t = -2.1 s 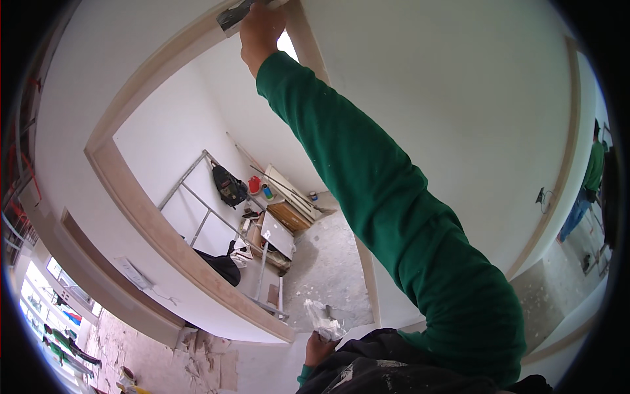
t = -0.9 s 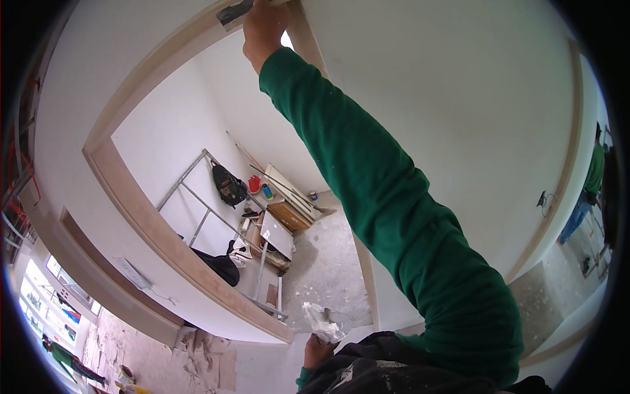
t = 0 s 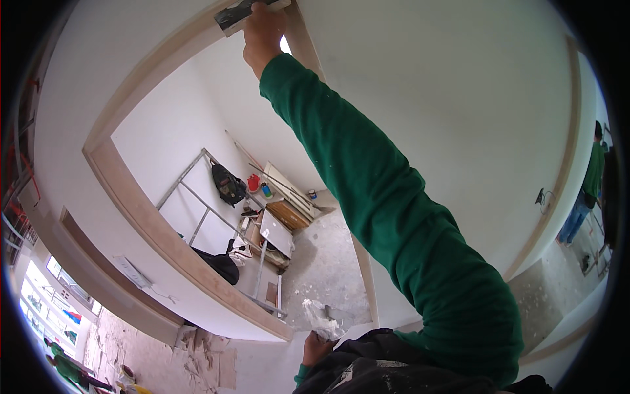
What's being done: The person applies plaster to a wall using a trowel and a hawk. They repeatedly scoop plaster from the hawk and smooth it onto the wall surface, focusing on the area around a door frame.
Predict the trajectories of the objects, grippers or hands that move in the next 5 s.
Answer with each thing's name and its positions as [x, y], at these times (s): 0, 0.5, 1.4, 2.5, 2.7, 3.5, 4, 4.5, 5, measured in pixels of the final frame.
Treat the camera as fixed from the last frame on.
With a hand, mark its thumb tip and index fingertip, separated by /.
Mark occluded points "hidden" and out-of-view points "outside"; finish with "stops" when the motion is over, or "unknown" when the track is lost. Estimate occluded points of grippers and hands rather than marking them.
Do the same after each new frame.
rectangular metal plaster scraper: [239, 15] [235, 8] [235, 6] [231, 4] [227, 6] [246, 169] [283, 263] [229, 151] [263, 7]
wide putty knife with wooden handle: [322, 321] [322, 320] [322, 320] [322, 321] [321, 322] [286, 299] [268, 285] [234, 300] [258, 310]
left hand: [338, 338]/[323, 329] [340, 337]/[325, 329] [339, 336]/[324, 328] [339, 337]/[324, 329] [339, 337]/[324, 329] [306, 321]/[286, 314] [285, 314]/[266, 307] [258, 313]/[238, 303] [278, 323]/[264, 318]
right hand: [252, 8]/[252, 7] [251, 0]/[253, 4] outside/[253, 2] outside outside [254, 163]/[225, 150] [300, 269]/[290, 274] [262, 159]/[248, 156] [267, 8]/[265, 10]

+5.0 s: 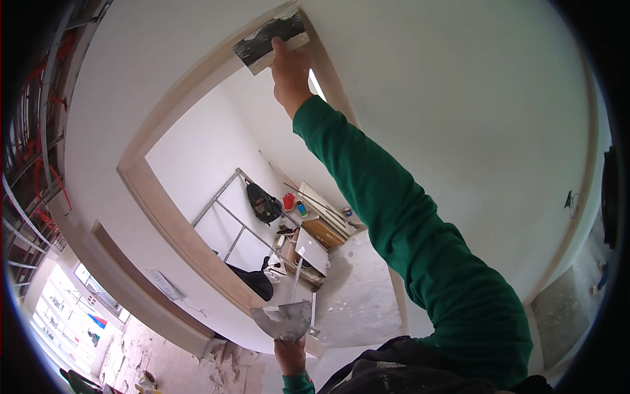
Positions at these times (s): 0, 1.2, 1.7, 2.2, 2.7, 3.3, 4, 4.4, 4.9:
rectangular metal plaster scraper: [270, 40] [251, 33] [265, 34] [254, 33] [253, 39] [254, 34] [255, 41] [249, 39] [249, 42]
wide putty knife with wooden handle: [283, 322] [287, 331] [291, 331] [291, 330] [290, 330] [292, 330] [294, 332] stops
left hand: [302, 335]/[289, 331] [307, 342]/[295, 343] [311, 343]/[299, 343] [311, 341]/[299, 341] [310, 343]/[299, 341] [311, 341]/[300, 340] [313, 343]/[302, 342] stops
right hand: [274, 41]/[273, 43] [262, 23]/[267, 29] [272, 30]/[275, 37] [267, 25]/[271, 34] [264, 28]/[268, 35] [267, 25]/[270, 35] [271, 28]/[276, 45] [264, 24]/[270, 37] [266, 29]/[267, 43]

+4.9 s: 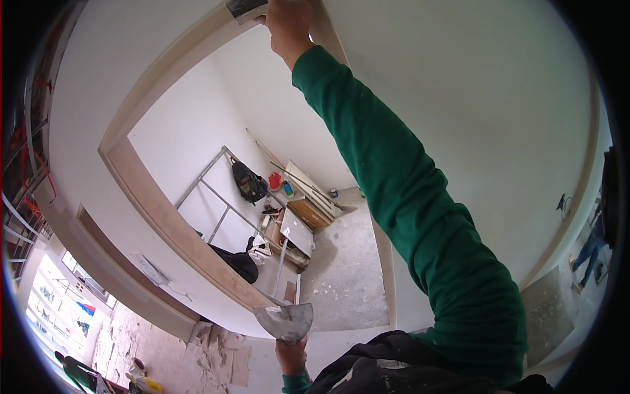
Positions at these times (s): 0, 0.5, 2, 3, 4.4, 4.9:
rectangular metal plaster scraper: [248, 9] [249, 6] outside [405, 270] outside outside
wide putty knife with wooden handle: [285, 322] [284, 321] [344, 302] [340, 260] [402, 285] [391, 286]
left hand: [304, 334]/[294, 333] [305, 333]/[294, 332] [353, 316]/[345, 306] [356, 282]/[351, 279] [408, 304]/[402, 291] [399, 304]/[393, 293]
right hand: outside/[268, 10] outside/[267, 3] outside [417, 265]/[407, 257] outside outside

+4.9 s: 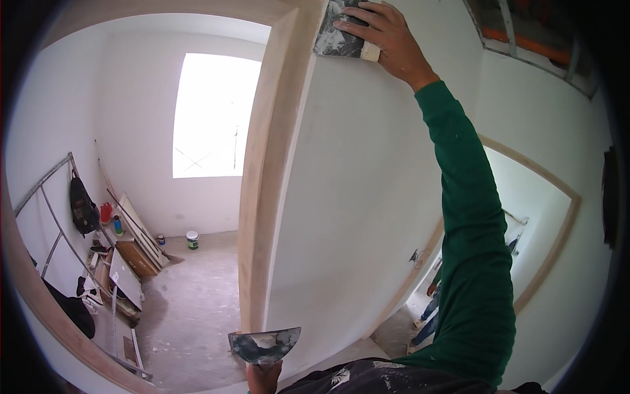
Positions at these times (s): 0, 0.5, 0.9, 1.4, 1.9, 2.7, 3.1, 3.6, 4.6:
rectangular metal plaster scraper: [345, 32] [351, 56] [351, 75] [350, 70] [342, 46] [330, 59] [321, 68] [335, 113] [309, 115]
wide putty knife with wooden handle: [264, 346] [242, 346] [241, 351] [237, 351] [236, 350] [243, 348] stops
left hand: [281, 361]/[268, 353] [263, 362]/[251, 354] [262, 365]/[250, 359] [260, 364]/[248, 360] [261, 365]/[244, 359] [263, 364]/[253, 357] [267, 367]/[253, 359] [264, 365]/[254, 360] [265, 367]/[257, 365]
right hand: [377, 37]/[342, 25] [372, 61]/[349, 51] [363, 74]/[346, 65] [361, 71]/[345, 63] [356, 48]/[346, 30] [361, 22]/[348, 11] [345, 78]/[330, 63] [354, 120]/[329, 119] [323, 124]/[305, 125]

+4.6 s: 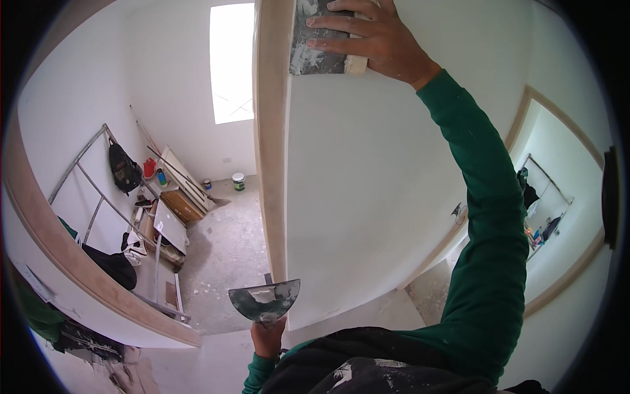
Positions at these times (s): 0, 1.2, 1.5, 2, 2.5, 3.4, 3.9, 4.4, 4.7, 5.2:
rectangular metal plaster scraper: [327, 37] hidden hidden [318, 86] [313, 289] [300, 257] [275, 234] [210, 139] [237, 141] [257, 141]
wide putty knife with wooden handle: [265, 301] [259, 300] [265, 298] [264, 299] [273, 296] [273, 301] [340, 254] [368, 252] [364, 255] [364, 256]
left hand: [284, 319]/[276, 316] [284, 318]/[272, 309] [284, 316]/[276, 313] [280, 317]/[274, 318] [294, 320]/[288, 309] [298, 303]/[295, 290] [307, 280]/[274, 249] [231, 154]/[203, 163] [256, 147]/[249, 134] [272, 148]/[265, 140]
right hand: [347, 48]/[322, 50] outside outside [336, 104]/[315, 86] [329, 289]/[303, 303] [309, 273]/[281, 283] [347, 279]/[311, 296] [370, 280]/[339, 297] stops

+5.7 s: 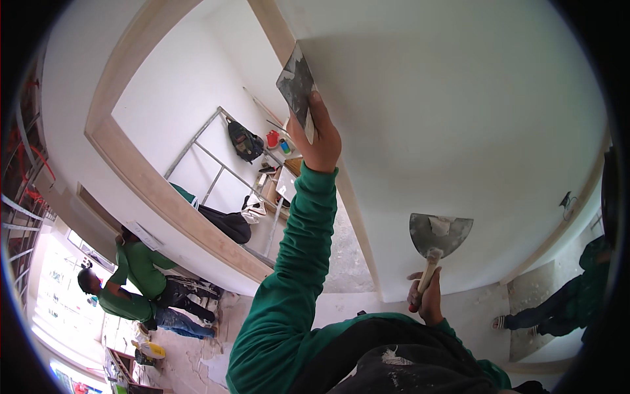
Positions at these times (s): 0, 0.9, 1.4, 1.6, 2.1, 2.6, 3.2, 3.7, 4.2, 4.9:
rectangular metal plaster scraper: [297, 89] [272, 31] [259, 13] [254, 2] outside outside outside outside [358, 247] [420, 283]
wide putty knife with wooden handle: [439, 236] [435, 235] [434, 234] [434, 234] [435, 234] [435, 233] [437, 234] [436, 234] [425, 228] [413, 230]
left hand: [316, 95]/[314, 88] [294, 38]/[302, 41] [285, 18]/[292, 19] [282, 7]/[287, 9] outside outside outside outside [349, 255]/[358, 235] [419, 290]/[411, 279]

